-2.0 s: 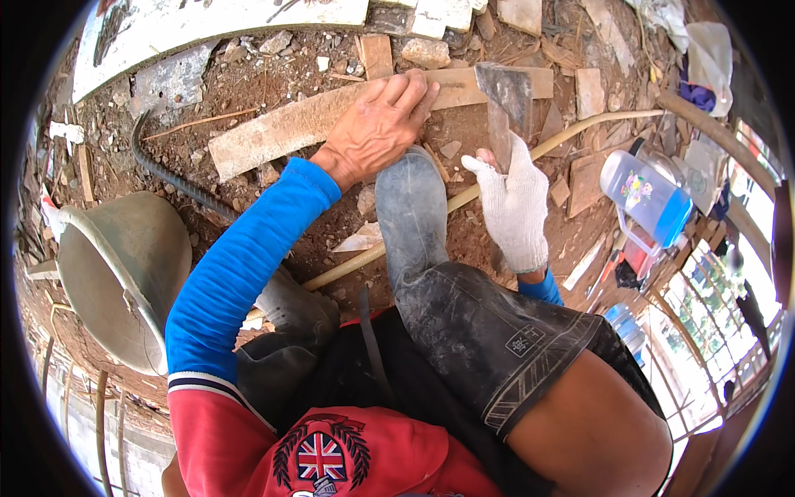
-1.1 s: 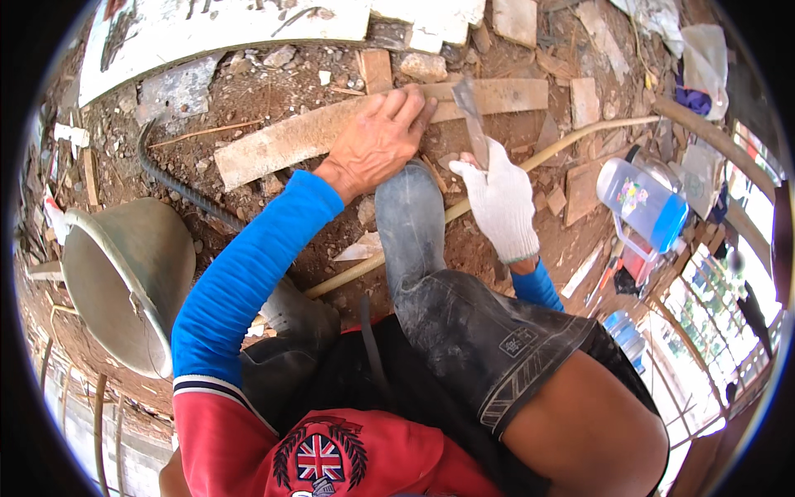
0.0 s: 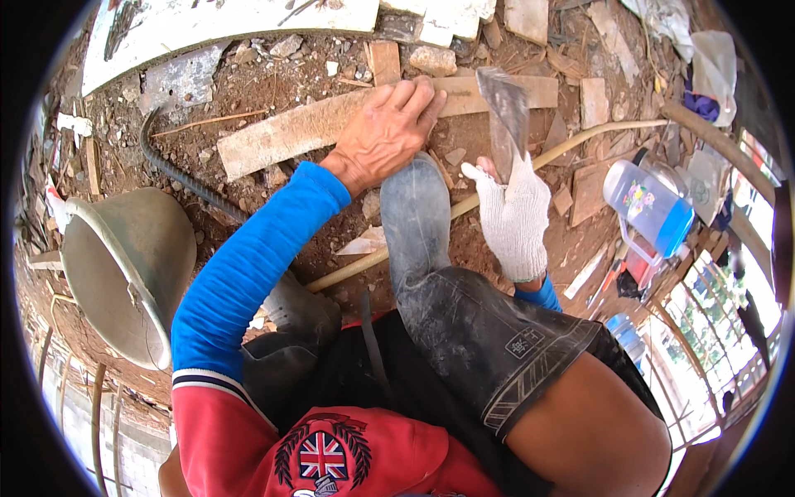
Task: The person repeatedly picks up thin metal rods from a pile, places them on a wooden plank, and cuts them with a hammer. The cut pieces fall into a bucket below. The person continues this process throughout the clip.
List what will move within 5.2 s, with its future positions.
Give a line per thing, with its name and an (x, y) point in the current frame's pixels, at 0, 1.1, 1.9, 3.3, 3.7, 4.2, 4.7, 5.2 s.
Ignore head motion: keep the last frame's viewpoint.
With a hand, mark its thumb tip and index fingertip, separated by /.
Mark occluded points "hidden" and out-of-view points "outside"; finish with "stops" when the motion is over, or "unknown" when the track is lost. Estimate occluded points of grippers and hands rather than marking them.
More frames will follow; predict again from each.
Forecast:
hatchet-style hammer with wooden handle: (503, 139) (491, 145) (476, 132) (501, 129) (505, 130) (513, 126) (470, 119) (478, 120)
thin rusty metal nail: (455, 93) (452, 100) hidden hidden hidden hidden (134, 7) hidden
left hand: (417, 122)/(438, 88) (410, 132)/(439, 99) (414, 122)/(434, 91) (432, 106)/(440, 72) (441, 76)/(433, 69) (457, 73)/(454, 72) (128, 14)/(131, 19) outside
right hand: (470, 152)/(494, 132) (464, 170)/(482, 149) (458, 160)/(476, 149) (478, 159)/(489, 150) (480, 158)/(492, 151) (488, 154)/(498, 140) (457, 155)/(461, 132) (461, 153)/(471, 135)

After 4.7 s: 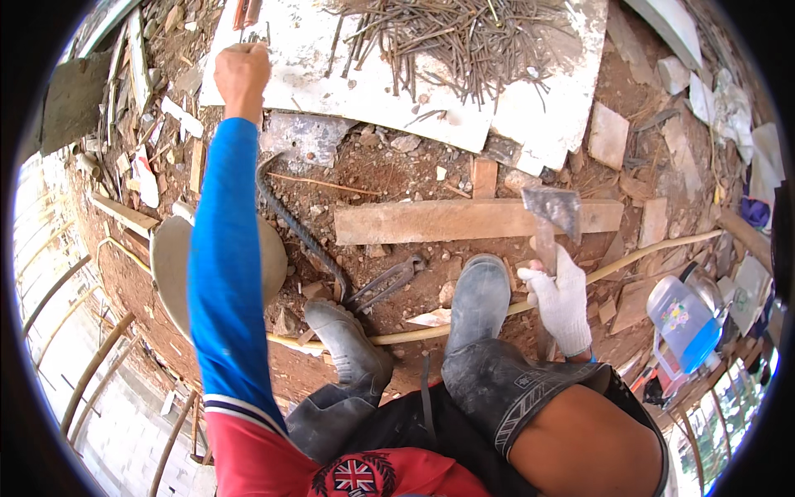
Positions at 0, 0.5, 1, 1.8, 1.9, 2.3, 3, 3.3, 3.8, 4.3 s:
hatchet-style hammer with wooden handle: (545, 241) (552, 242) (547, 236) (550, 242) (551, 240) (548, 243) (557, 261) (564, 266) (555, 262) (547, 258)
thin rusty metal nail: hidden hidden hidden hidden hidden hidden (454, 129) (484, 164) (524, 219) (526, 216)
left hand: (262, 42)/(263, 46) (362, 21)/(352, 12) (436, 86)/(439, 73) (395, 43)/(394, 34) (405, 44)/(403, 37) (419, 39)/(408, 41) (481, 123)/(483, 118) (523, 221)/(522, 218) (497, 233)/(514, 213) (506, 240)/(521, 213)
right hand: (527, 271)/(535, 249) (531, 269)/(543, 253) (527, 265)/(538, 249) (531, 270)/(540, 246) (531, 270)/(540, 246) (528, 272)/(539, 249) (533, 287)/(546, 273) (536, 289)/(547, 279) (531, 286)/(537, 282) (522, 283)/(541, 266)

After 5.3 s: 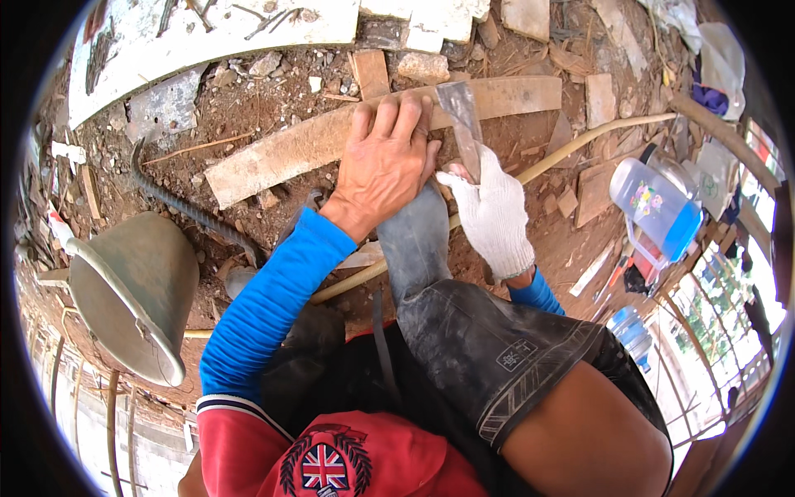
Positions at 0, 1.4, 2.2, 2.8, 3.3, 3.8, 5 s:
hatchet-style hammer with wooden handle: (467, 142) (467, 134) (501, 135) (498, 133) (497, 123) (486, 120) (486, 128)
left hand: (431, 139)/(423, 94) (430, 149)/(426, 96) (427, 151)/(432, 103) (430, 124)/(429, 103) (155, 59)/(160, 60) outside outside
right hand: (450, 171)/(469, 141) (449, 172)/(473, 150) (479, 172)/(496, 152) (480, 171)/(494, 150) (476, 158)/(480, 138) (469, 159)/(475, 145) (468, 163)/(478, 141)

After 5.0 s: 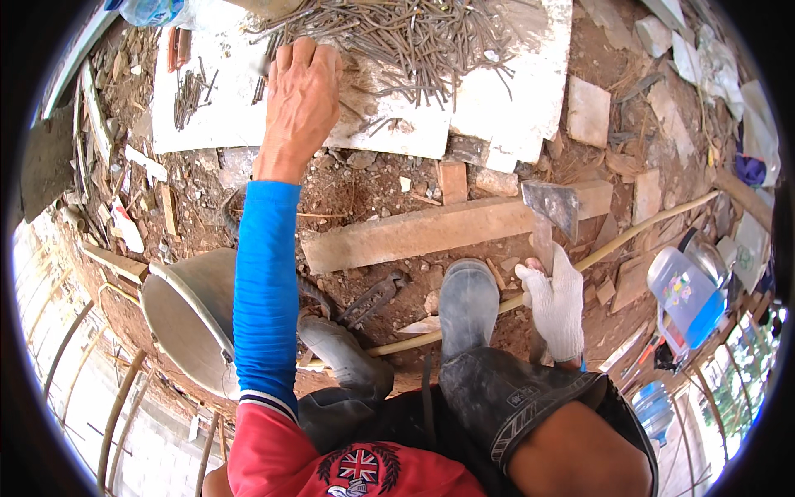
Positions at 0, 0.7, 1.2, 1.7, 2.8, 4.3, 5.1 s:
hatchet-style hammer with wooden handle: (543, 236) (558, 252) (538, 252) (548, 257) (549, 255) (543, 255) (535, 239)
left hand: (331, 72)/(332, 66) (495, 222)/(500, 204) (473, 237)/(501, 208) (477, 235)/(499, 206) stops
right hand: (523, 267)/(534, 246) (533, 284)/(545, 267) (518, 280)/(530, 266) (517, 278)/(538, 256) (531, 281)/(545, 261) (518, 274)/(539, 250) (521, 268)/(542, 244)

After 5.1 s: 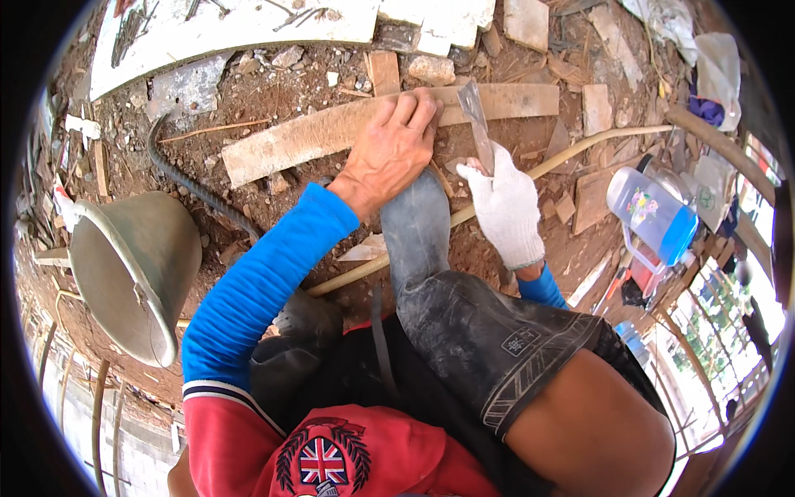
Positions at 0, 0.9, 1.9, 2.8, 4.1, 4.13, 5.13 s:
hatchet-style hammer with wooden handle: (481, 137) (488, 133) (519, 126) (489, 116) (478, 123) stops
left hand: (417, 135)/(433, 97) (420, 136)/(437, 101) (429, 110)/(432, 99) outside outside outside outside
right hand: (469, 168)/(490, 143) (471, 165)/(490, 146) (489, 163)/(501, 139) (472, 150)/(477, 137) (464, 161)/(470, 142) stops

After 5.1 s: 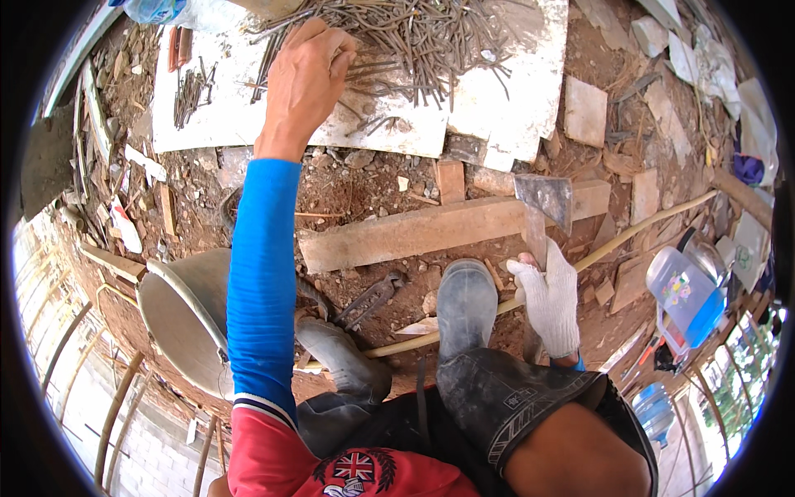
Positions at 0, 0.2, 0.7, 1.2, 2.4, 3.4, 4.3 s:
small bunch of bent rusty nails: hidden (318, 73) (314, 68) (309, 62) (328, 62) hidden (297, 62)
left hand: (345, 50)/(347, 46) (341, 67)/(335, 69) (343, 55)/(351, 36) (317, 53)/(322, 48) (324, 54)/(335, 45) (345, 73)/(339, 57) (298, 66)/(323, 58)

